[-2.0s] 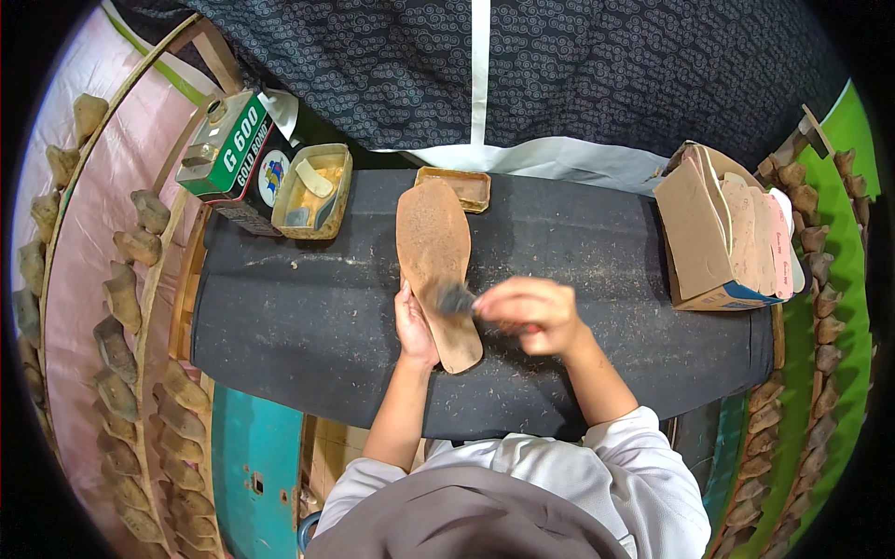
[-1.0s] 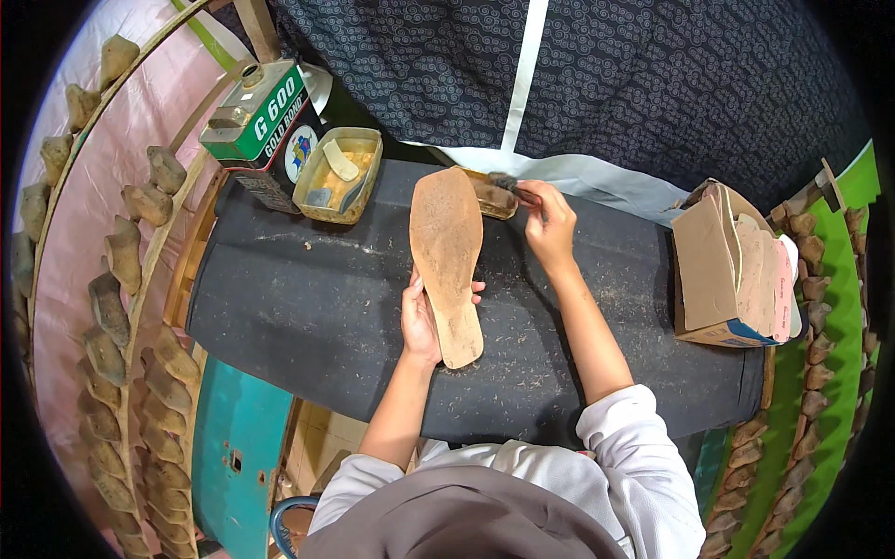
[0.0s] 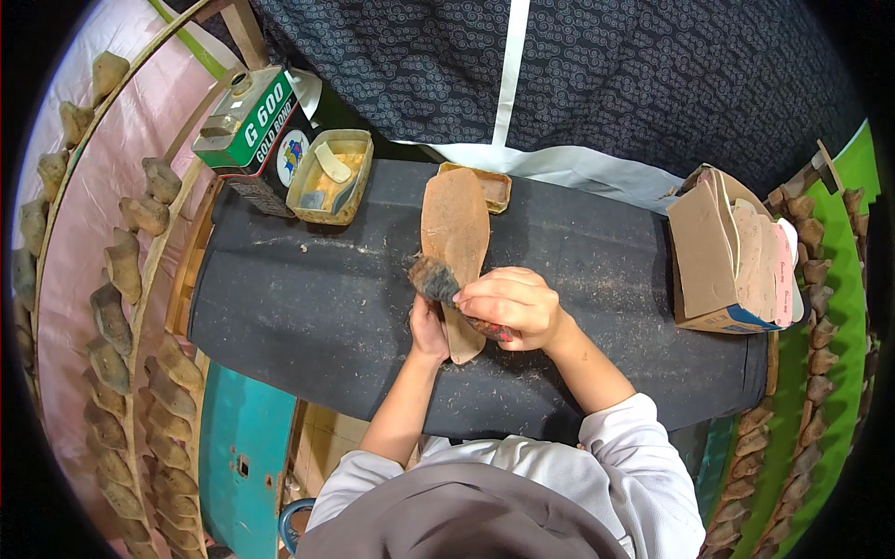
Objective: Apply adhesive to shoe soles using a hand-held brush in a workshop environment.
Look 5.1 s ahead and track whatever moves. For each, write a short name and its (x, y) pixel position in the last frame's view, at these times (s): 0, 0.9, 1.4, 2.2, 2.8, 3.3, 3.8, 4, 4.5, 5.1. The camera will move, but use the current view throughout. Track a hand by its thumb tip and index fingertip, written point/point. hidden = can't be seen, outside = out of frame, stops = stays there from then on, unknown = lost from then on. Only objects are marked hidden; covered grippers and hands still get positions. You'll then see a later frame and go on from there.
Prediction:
brown square-toed shoe sole: (459, 259) (443, 265) (449, 266) (446, 263) (427, 264) (425, 246) (418, 249) (421, 247) (435, 250) (443, 260)
glue brush with dark head and red handle: (453, 296) (465, 276) (463, 318) (479, 347) (511, 182) (508, 174) (462, 310) (467, 312) (479, 323) (488, 363)
left hand: (424, 286)/(442, 265) (409, 281)/(435, 256) (394, 276)/(450, 256) (395, 278)/(448, 256) (400, 265)/(412, 244) (398, 262)/(418, 236) (395, 265)/(437, 242) (398, 265)/(443, 244) (412, 267)/(459, 249) (415, 272)/(455, 249)
right hand: (478, 318)/(465, 309) (487, 309)/(480, 297) (485, 345)/(475, 329) (517, 351)/(494, 349) (523, 176)/(521, 170) (518, 187)/(516, 172) (480, 344)/(472, 326) (489, 350)/(482, 336) (498, 363)/(490, 355) (511, 387)/(501, 381)

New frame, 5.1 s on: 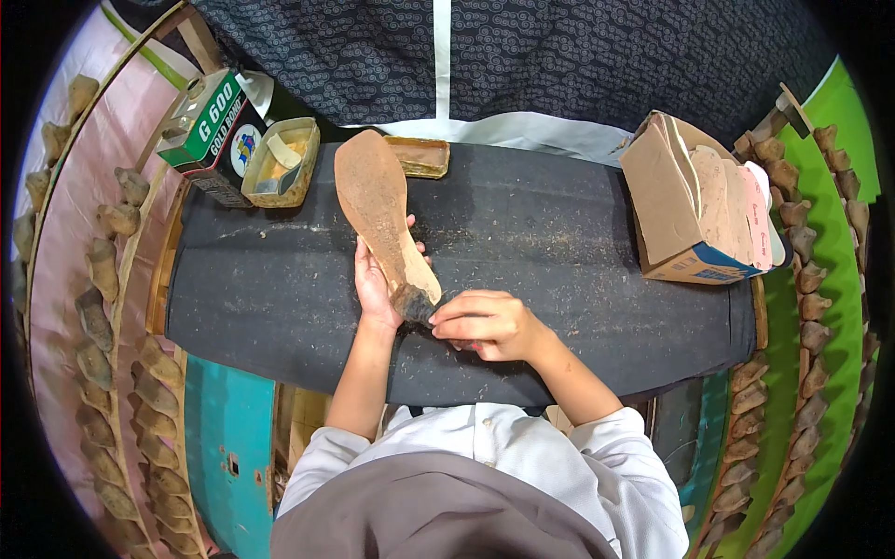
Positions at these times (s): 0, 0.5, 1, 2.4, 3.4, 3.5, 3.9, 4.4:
brown square-toed shoe sole: (383, 224) (366, 225) (357, 222) stops
glue brush with dark head and red handle: (427, 316) (428, 320) (424, 317) (431, 149) (411, 266) (411, 272) (426, 307) (429, 313)
left hand: (357, 238)/(394, 212) (342, 240)/(375, 210) (333, 243)/(364, 210) (339, 242)/(356, 212) (333, 242)/(346, 213) (334, 243)/(348, 212) stops
right hand: (456, 342)/(439, 333) (460, 353)/(443, 343) (459, 345)/(440, 337) (460, 166)/(441, 149) (438, 290)/(424, 282) (438, 299)/(424, 287) (458, 326)/(439, 316) (459, 333)/(438, 323)

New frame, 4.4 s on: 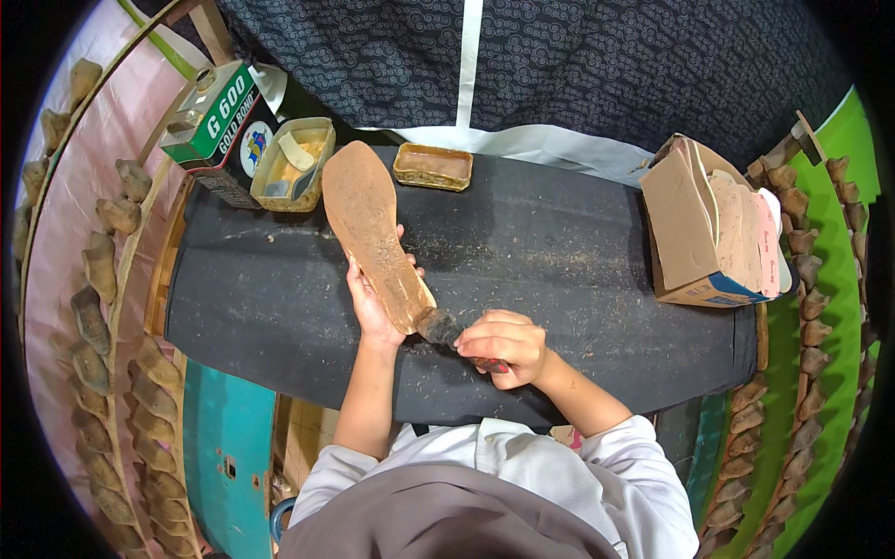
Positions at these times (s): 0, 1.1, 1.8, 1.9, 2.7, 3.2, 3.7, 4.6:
brown square-toed shoe sole: (372, 238) (364, 245) (354, 243) (355, 242) (368, 238) (374, 238) (411, 265) (435, 514)
glue brush with dark head and red handle: (454, 338) (445, 349) (487, 291) (493, 248) (459, 173) stops
left hand: (352, 256)/(373, 225) (346, 264)/(368, 231) (336, 263)/(367, 235) (336, 265)/(367, 236) (348, 257)/(382, 235) (354, 258)/(393, 238) (394, 286)/(387, 246) (392, 548)/(351, 531)
right hand: (482, 357)/(464, 348) (473, 365)/(457, 360) (513, 308)/(496, 296) (521, 271)/(504, 256) (462, 184)/(468, 170) (456, 282)/(479, 231) (457, 362)/(485, 283) (518, 482)/(489, 460)

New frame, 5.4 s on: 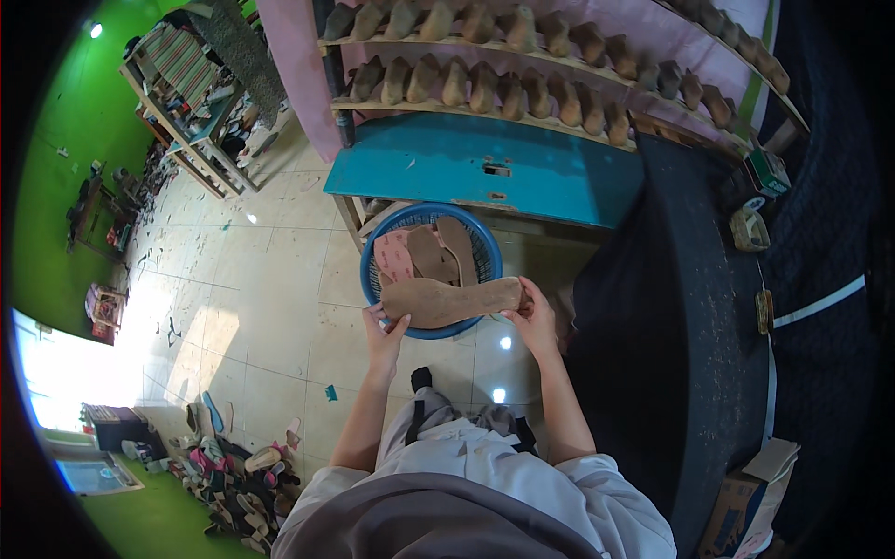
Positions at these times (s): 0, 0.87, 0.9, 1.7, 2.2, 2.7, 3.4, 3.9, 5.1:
brown square-toed shoe sole: (450, 302) (436, 309) (436, 310) (431, 309) (438, 300) (438, 300) hidden hidden hidden
left hand: (409, 317)/(387, 304) (410, 322)/(394, 303) (410, 322)/(393, 304) (405, 323)/(393, 303) (421, 297)/(418, 290) (509, 341)/(515, 334) (664, 497)/(670, 495) (749, 514)/(759, 511) (755, 521)/(784, 503)
right hand: (503, 315)/(522, 280) (480, 311)/(480, 287) (479, 310)/(480, 287) (475, 308)/(477, 286) (499, 326)/(510, 306) (560, 425)/(581, 414) (645, 552)/(664, 550) outside (705, 551)/(718, 549)

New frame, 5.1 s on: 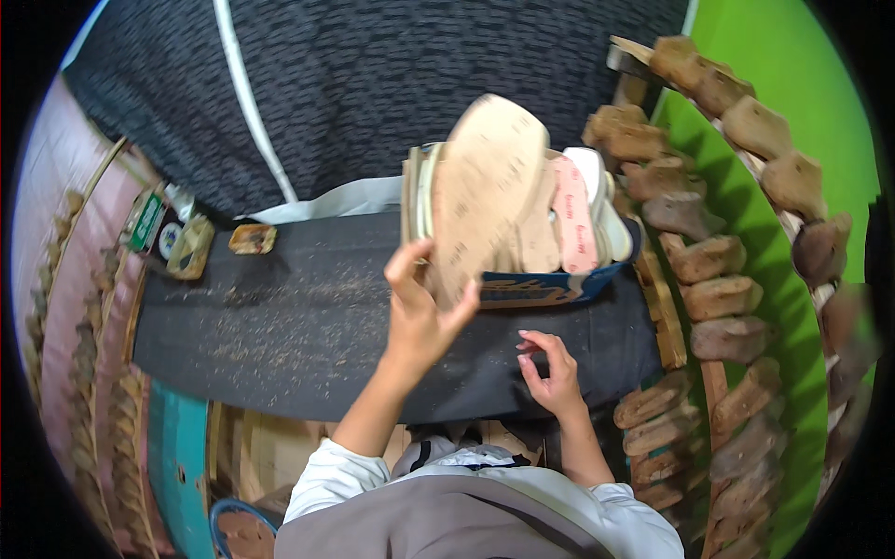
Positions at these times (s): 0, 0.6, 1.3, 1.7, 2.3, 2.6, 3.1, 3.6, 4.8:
glue brush with dark head and red handle: (260, 238) (260, 238) (260, 238) (258, 241) (206, 285) (206, 283) (202, 290) (208, 276) (212, 270)
light tan shoe sole with printed markings: (478, 203) (325, 299) (233, 307) (242, 307) (237, 307) (231, 306) stops
left hand: (470, 284)/(420, 245) (334, 356)/(294, 328) (216, 304)/(236, 286) (223, 303)/(251, 289) (216, 309)/(250, 300) stops
right hand: (522, 359)/(525, 334) (337, 334)/(340, 323) (271, 259)/(267, 236) (266, 249)/(258, 238) (221, 302)/(204, 287) (218, 304)/(204, 289) (212, 311)/(200, 298) (216, 302)/(205, 290) (225, 295)/(208, 281)

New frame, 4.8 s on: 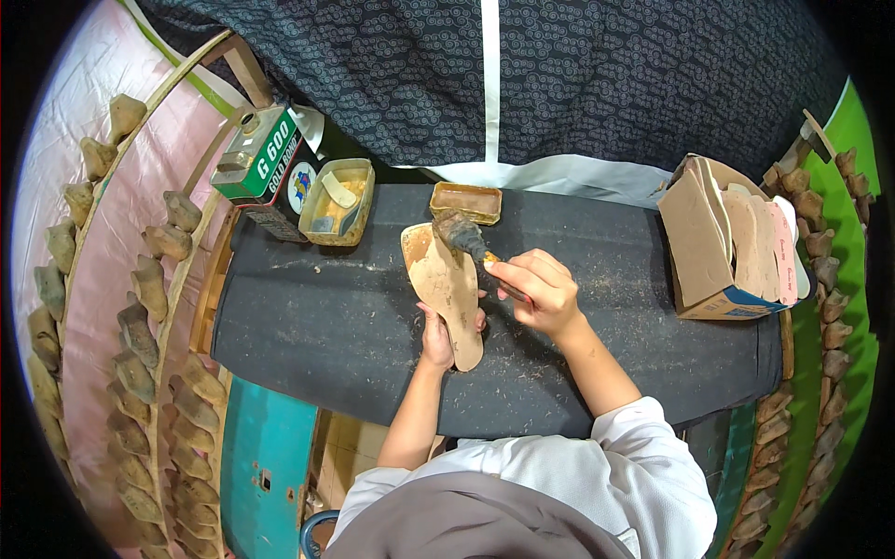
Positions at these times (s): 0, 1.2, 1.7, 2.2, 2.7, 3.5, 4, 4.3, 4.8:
glue brush with dark head and red handle: (484, 254) (473, 273) (465, 303) (486, 270) (483, 265) (473, 282) (463, 288) (471, 317) (521, 215)
left hand: (412, 301)/(469, 285) (408, 303)/(465, 288) (409, 304)/(464, 287) (408, 304)/(465, 283) (407, 304)/(464, 283) (399, 306)/(451, 289) (404, 304)/(453, 285) (416, 298)/(464, 285) (407, 298)/(448, 273)
right hand: (502, 294)/(488, 274) (496, 313)/(479, 295) (505, 318)/(481, 306) (513, 292)/(498, 273) (508, 297)/(494, 275) (501, 310)/(484, 290) (487, 322)/(474, 302) (504, 342)/(478, 326) (540, 235)/(529, 216)

